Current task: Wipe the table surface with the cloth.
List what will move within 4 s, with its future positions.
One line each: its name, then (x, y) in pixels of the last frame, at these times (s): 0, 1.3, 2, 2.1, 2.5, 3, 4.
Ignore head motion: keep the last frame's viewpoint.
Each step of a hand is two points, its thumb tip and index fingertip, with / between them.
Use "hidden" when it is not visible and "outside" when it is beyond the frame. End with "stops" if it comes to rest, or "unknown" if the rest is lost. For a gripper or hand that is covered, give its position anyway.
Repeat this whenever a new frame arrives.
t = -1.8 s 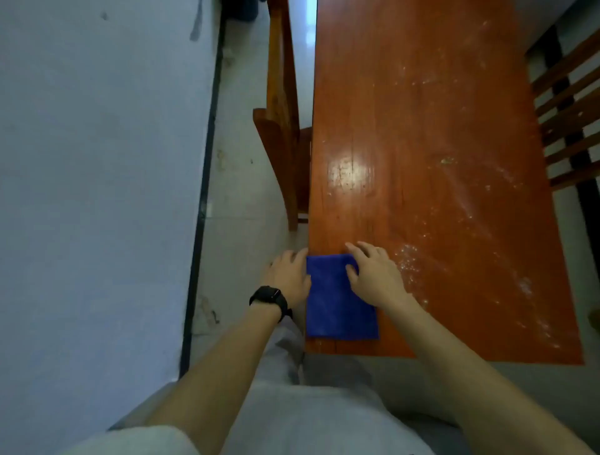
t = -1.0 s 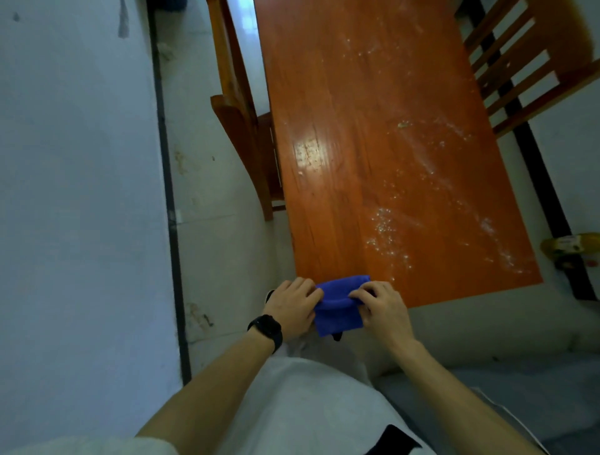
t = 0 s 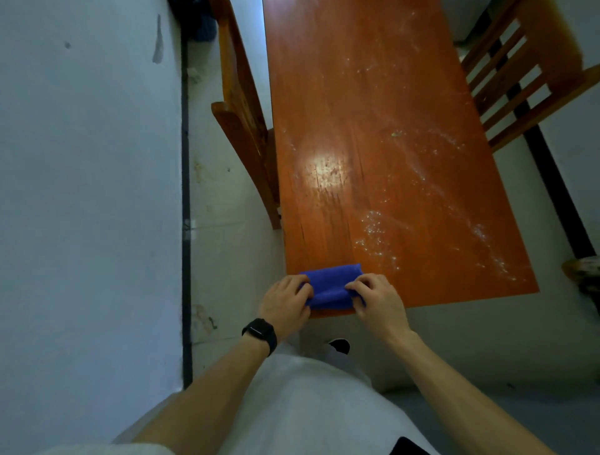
blue cloth: (332, 286) (334, 295) (550, 248) (534, 251) (465, 270) (504, 249) (491, 226)
left hand: (306, 312)/(307, 299) (316, 255)/(318, 253) (447, 251)/(442, 220) (446, 256)/(441, 222) (444, 266)/(440, 225) (440, 252)/(437, 225) (438, 253)/(434, 225)
right hand: (354, 301)/(350, 288) (362, 328)/(337, 287) (545, 262)/(560, 244) (530, 261)/(548, 245) (469, 300)/(471, 267) (493, 266)/(510, 249) (493, 254)/(496, 222)

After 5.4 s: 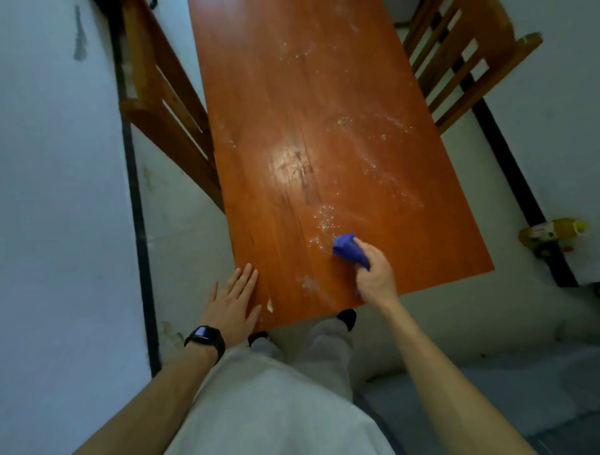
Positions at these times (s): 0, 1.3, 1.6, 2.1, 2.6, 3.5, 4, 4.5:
blue cloth: (351, 250) (316, 249) (270, 311) (263, 296) (251, 292) (349, 274) (433, 199) (399, 201)
left hand: (264, 301)/(254, 267) (253, 314)/(246, 280) (246, 322)/(234, 289) (245, 328)/(242, 316) (247, 349)/(244, 328) (309, 276)/(292, 259) (307, 250)/(295, 213) (303, 252)/(289, 215)
right hand: (362, 268)/(358, 239) (322, 262)/(324, 235) (288, 330)/(272, 292) (288, 310)/(259, 284) (274, 298)/(243, 285) (361, 301)/(349, 277) (430, 217)/(446, 197) (394, 218)/(408, 200)

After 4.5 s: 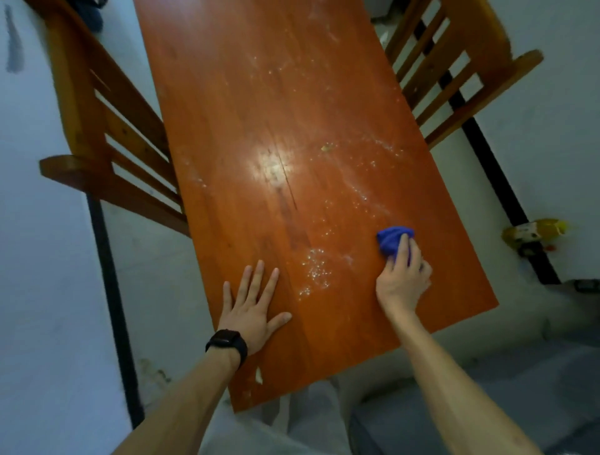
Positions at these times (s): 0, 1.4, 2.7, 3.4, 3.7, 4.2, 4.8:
blue cloth: (395, 241) (357, 268) (395, 277) (310, 322) (392, 271) (360, 273) (249, 298)
left hand: (291, 312)/(273, 269) (246, 340)/(214, 291) (251, 353)/(227, 318) (247, 348)/(225, 315) (247, 349)/(227, 316) (248, 352)/(228, 313) (169, 303)/(201, 268)
right hand: (391, 261)/(405, 239) (360, 291)/(370, 262) (397, 304)/(407, 273) (335, 334)/(319, 303) (392, 299)/(401, 266) (359, 300)/(372, 270) (255, 332)/(261, 292)

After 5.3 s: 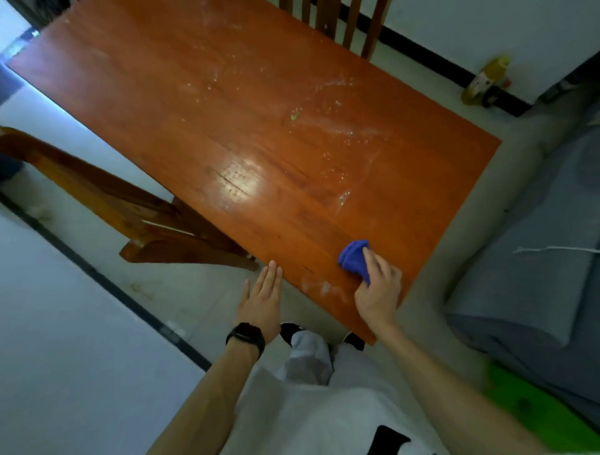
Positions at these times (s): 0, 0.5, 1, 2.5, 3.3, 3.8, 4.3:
blue cloth: (355, 259) (361, 266) (380, 251) (382, 326) (306, 267) (348, 238) (405, 200)
left hand: (266, 307)/(275, 264) (270, 306)/(278, 264) (273, 291)/(281, 261) (262, 266)/(280, 243) (268, 261)/(281, 232) (307, 263)/(286, 232) (305, 268)/(283, 233)
right hand: (369, 287)/(368, 255) (370, 294)/(373, 261) (376, 268)/(394, 247) (365, 343)/(390, 320) (324, 293)/(305, 257) (366, 258)/(347, 227) (410, 220)/(409, 188)

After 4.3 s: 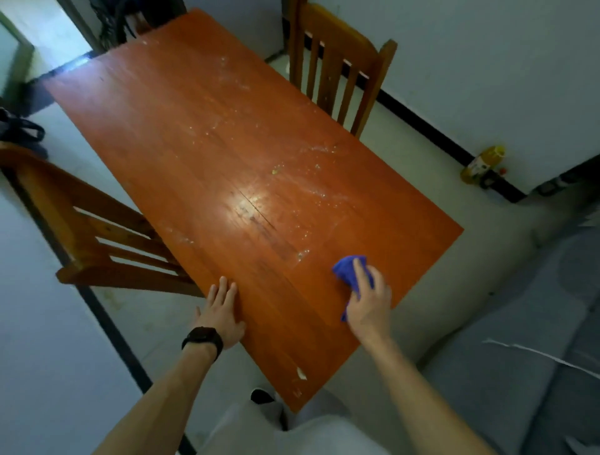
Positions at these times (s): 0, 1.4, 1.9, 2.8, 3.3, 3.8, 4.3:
blue cloth: (352, 272) (366, 262) (408, 179) (357, 225) (229, 327) (265, 284) (310, 238)
left hand: (244, 319)/(233, 280) (356, 302)/(324, 277) (378, 309)/(332, 277) (346, 301)/(315, 282) (273, 358)/(238, 349) stops
right hand: (354, 293)/(357, 262) (366, 279)/(363, 251) (414, 190)/(411, 171) (383, 236)/(356, 218) (258, 328)/(220, 322) (286, 295)/(259, 278) (337, 254)/(308, 232)

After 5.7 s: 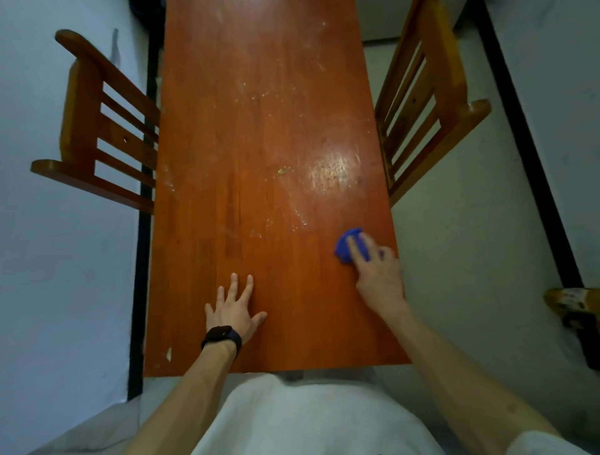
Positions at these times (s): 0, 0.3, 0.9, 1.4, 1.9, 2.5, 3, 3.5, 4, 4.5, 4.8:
blue cloth: (352, 245) (367, 226) (306, 225) (231, 240) (158, 255) (163, 243) (276, 218) (401, 202) (423, 207) (270, 302) (268, 262)
left hand: (266, 308)/(248, 273) (265, 308)/(246, 272) (193, 306)/(181, 282) (182, 295)/(164, 275) (172, 300)/(159, 279) (161, 305)/(149, 285) (229, 272)/(209, 250) (281, 288)/(250, 255) (282, 289)/(253, 255) (222, 336)/(198, 310) (189, 364)/(169, 341)
right hand: (367, 275)/(356, 237) (370, 252)/(374, 217) (313, 248)/(306, 218) (251, 262)/(229, 233) (182, 267)/(149, 248) (183, 254)/(156, 234) (290, 244)/(276, 213) (399, 230)/(406, 192) (414, 234)/(428, 196) (289, 307)/(263, 294) (287, 287)/(274, 251)

